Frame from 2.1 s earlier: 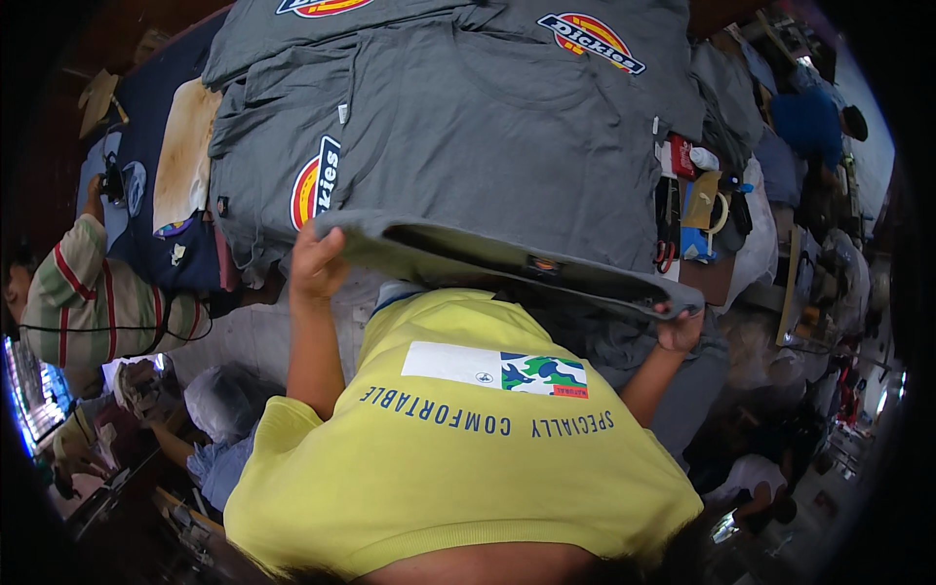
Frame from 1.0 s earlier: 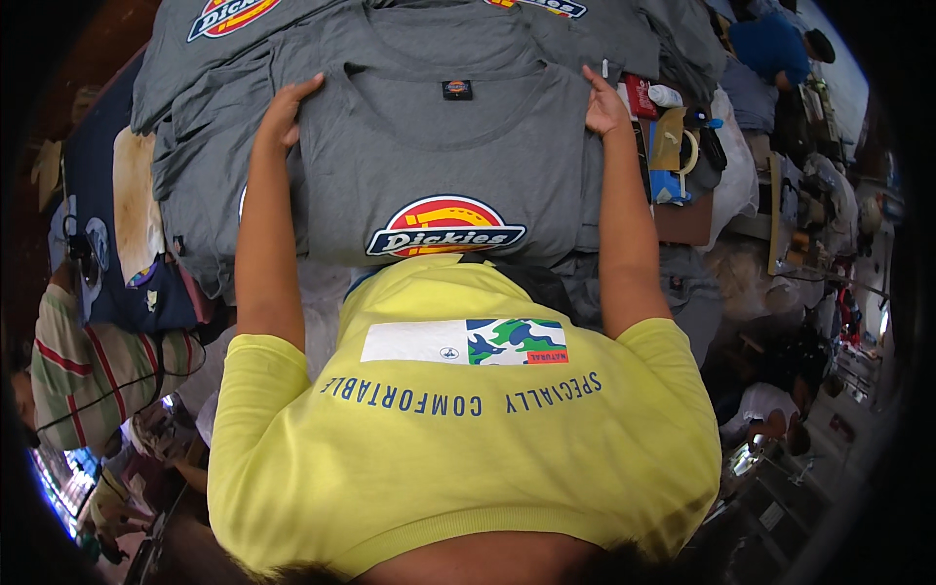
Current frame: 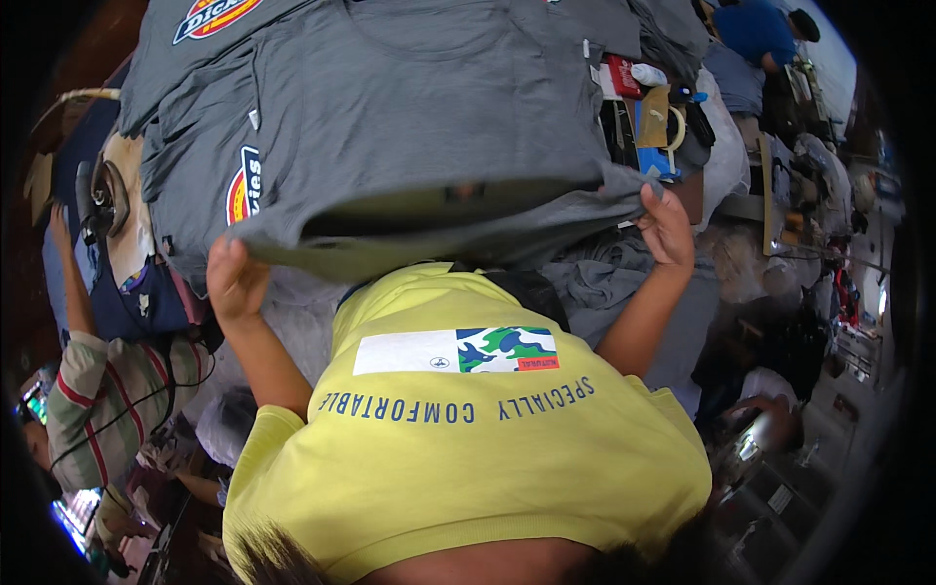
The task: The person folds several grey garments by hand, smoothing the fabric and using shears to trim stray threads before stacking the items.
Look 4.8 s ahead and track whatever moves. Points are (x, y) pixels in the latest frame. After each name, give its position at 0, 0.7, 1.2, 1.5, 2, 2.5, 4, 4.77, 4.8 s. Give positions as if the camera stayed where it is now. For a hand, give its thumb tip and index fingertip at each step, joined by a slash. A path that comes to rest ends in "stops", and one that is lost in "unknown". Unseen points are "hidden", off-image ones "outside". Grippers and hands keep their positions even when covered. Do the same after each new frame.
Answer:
grey Dickies sleeveless shirt: (439, 241) (435, 174) (437, 167) (438, 164) (434, 155) (442, 131) (430, 154) (454, 145) (455, 146)
left hand: (233, 252)/(257, 231) (262, 78)/(268, 79) (277, 40)/(320, 48) (271, 44)/(318, 50) (252, 42)/(311, 41) (445, 151)/(475, 165) (416, 26)/(422, 35) outside outside
right hand: (651, 192)/(626, 187) (572, 41)/(556, 43) (564, 22)/(530, 37) (568, 24)/(528, 41) (601, 17)/(549, 24) (474, 146)/(440, 179) (518, 12)/(496, 21) (509, 225)/(537, 214) (515, 233)/(542, 219)

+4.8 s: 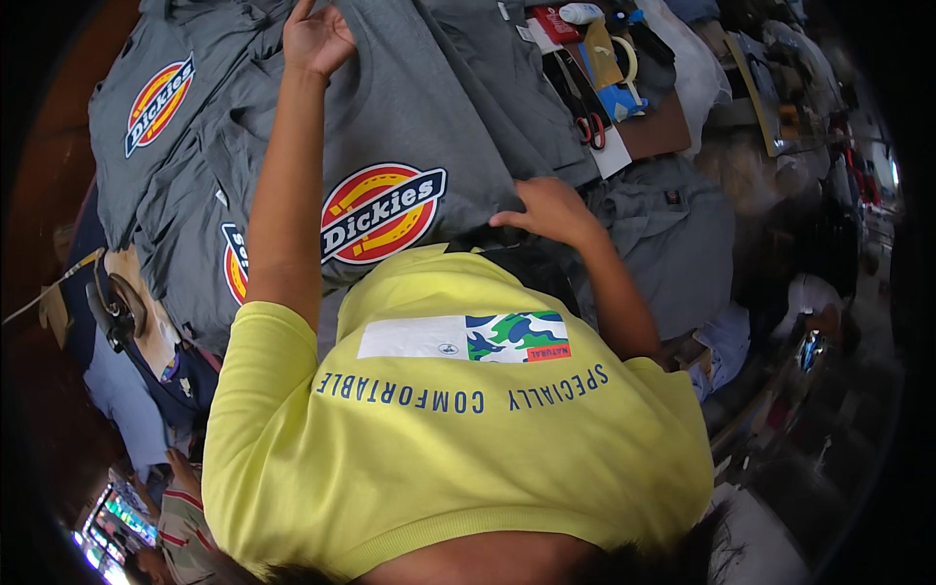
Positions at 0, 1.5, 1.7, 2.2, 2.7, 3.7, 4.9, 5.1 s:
grey Dickies sleeveless shirt: (402, 161) (391, 177) (389, 177) (425, 158) (359, 187) (391, 186) (361, 202) (368, 196)
left hand: outside (250, 102)/(285, 76) (254, 90)/(290, 66) outside/(435, 13) (286, 253)/(272, 251) (371, 274)/(351, 266) (299, 296)/(284, 292) (337, 302)/(334, 303)
right hand: (495, 223)/(521, 199) (508, 218)/(498, 209) (500, 210)/(497, 200) (583, 156)/(598, 138) (336, 110)/(328, 95) (387, 65)/(380, 57) (383, 42)/(379, 35) (410, 48)/(410, 38)

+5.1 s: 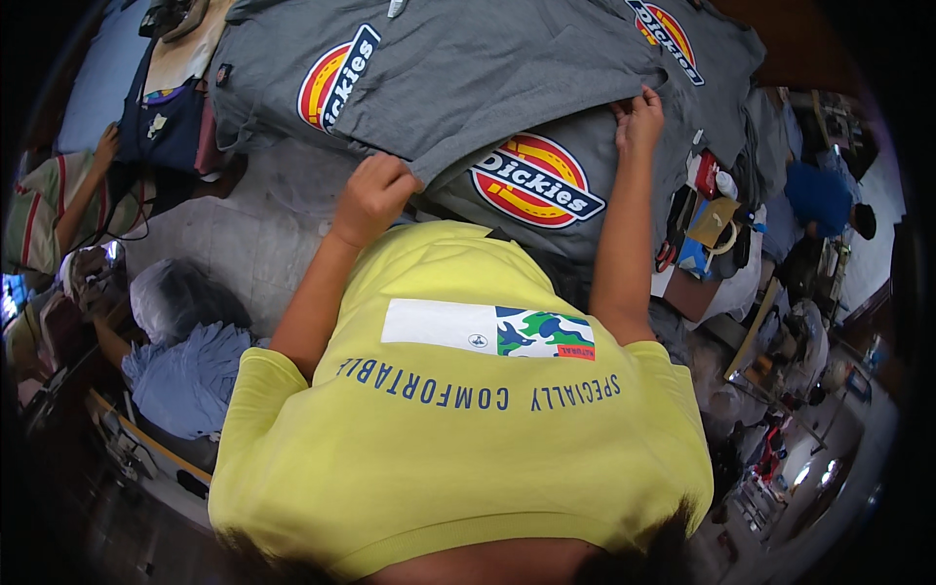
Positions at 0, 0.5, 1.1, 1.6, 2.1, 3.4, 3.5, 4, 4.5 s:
grey Dickies sleeveless shirt: (512, 139) (518, 143) (516, 140) (531, 141) (534, 134) (546, 142) (546, 143) (537, 148) (537, 152)
left hand: (407, 185)/(410, 184) (420, 208)/(421, 207) (324, 139)/(315, 125) outside outside (344, 124)/(341, 113) (355, 131)/(347, 117) (314, 116)/(312, 116) (334, 120)/(339, 92)
right hand: (631, 89)/(638, 83) (631, 91)/(637, 86) (630, 78)/(642, 57) (659, 80)/(666, 80) (661, 72)/(668, 82) (634, 266)/(634, 262) (640, 264)/(637, 262) (642, 270)/(644, 271) (639, 273)/(656, 268)

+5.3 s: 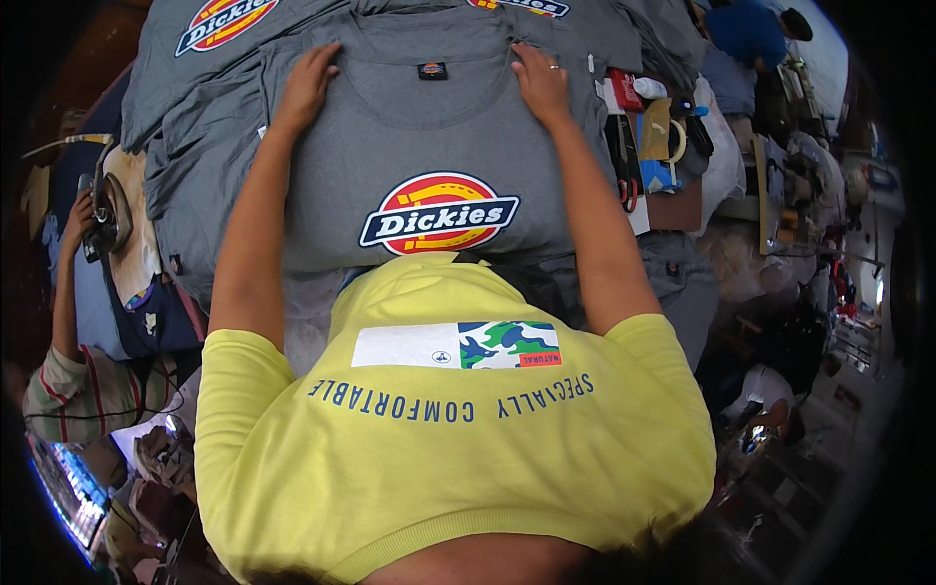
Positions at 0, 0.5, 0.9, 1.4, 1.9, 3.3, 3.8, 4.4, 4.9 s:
left hand: (336, 68)/(337, 44) (332, 39)/(324, 34) (353, 46)/(356, 27) (516, 195)/(528, 147) (489, 137)/(501, 111) (275, 250)/(265, 254) (281, 267)/(274, 268) (262, 257)/(251, 250) (350, 108)/(334, 74)
right hand: (512, 67)/(519, 45) (516, 43)/(519, 32) (511, 47)/(519, 37) (511, 17)/(514, 14) (503, 35)/(512, 25) (604, 231)/(603, 224) (583, 234)/(590, 221) (599, 227)/(607, 221) (497, 128)/(513, 92)

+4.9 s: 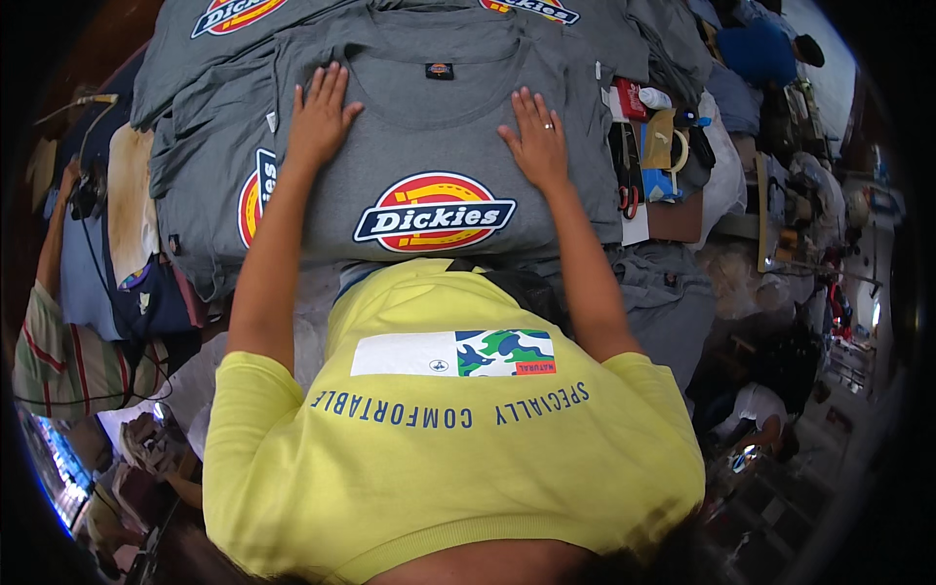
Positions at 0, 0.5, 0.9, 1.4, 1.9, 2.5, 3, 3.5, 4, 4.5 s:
grey Dickies sleeveless shirt: (436, 183) (434, 182) (434, 182) (431, 182) (432, 182) (433, 175) (434, 172) (433, 168) (433, 173) (433, 162)
left hand: (358, 103)/(345, 69) (345, 49)/(334, 39) (341, 48)/(324, 48) (334, 45)/(316, 46) (339, 40)/(325, 42) (336, 42)/(320, 35) (328, 36)/(321, 41) (303, 3)/(302, 9) (284, 7)/(288, 10) (303, 4)/outside
right hand: (501, 130)/(518, 96) (514, 73)/(525, 48) (526, 67)/(530, 46) (521, 57)/(529, 45) (520, 42)/(530, 41) (524, 36)/(532, 30) (528, 38)/(534, 38) (565, 3)/(566, 1) (587, 10)/(586, 9) (564, 3)/(570, 5)

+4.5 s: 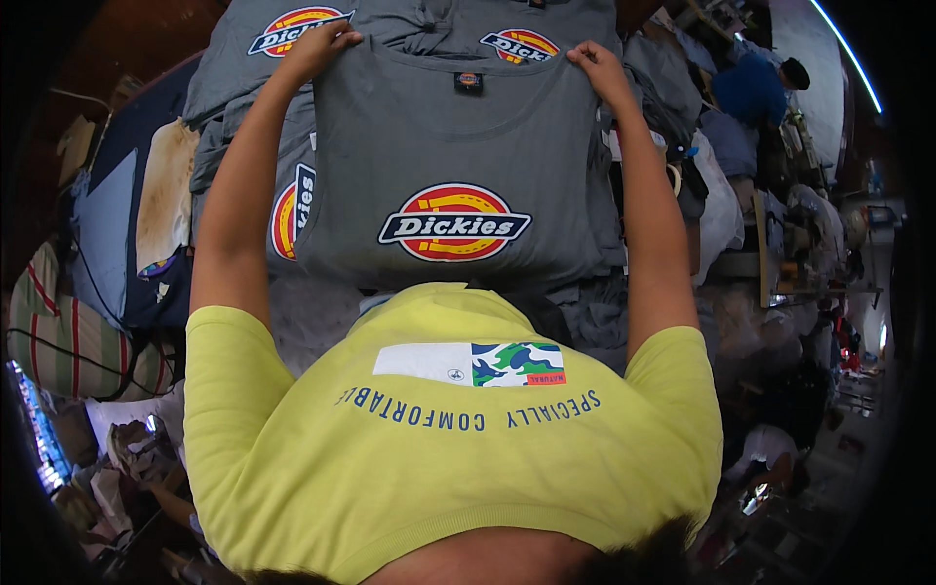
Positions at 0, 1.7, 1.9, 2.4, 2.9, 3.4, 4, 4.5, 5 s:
grey Dickies sleeveless shirt: (456, 190) (445, 207) (458, 215) (434, 186) (457, 177) (466, 176) (452, 173) (446, 165) (403, 161)
left hand: (358, 37)/(351, 29) (324, 321)/(327, 306) (347, 344)/(347, 324) (333, 140)/(326, 140) (306, 151)/(302, 155) (239, 225)/(243, 199) (203, 222)/(209, 206) (278, 137)/(286, 145) (166, 142)/(144, 80)
right hand: (570, 53)/(575, 56) (547, 319)/(537, 307) (576, 327)/(569, 311) (542, 162)/(544, 136) (623, 186)/(624, 182) (667, 251)/(664, 234) (681, 238)/(687, 221) (613, 169)/(603, 164) (719, 166)/(724, 106)

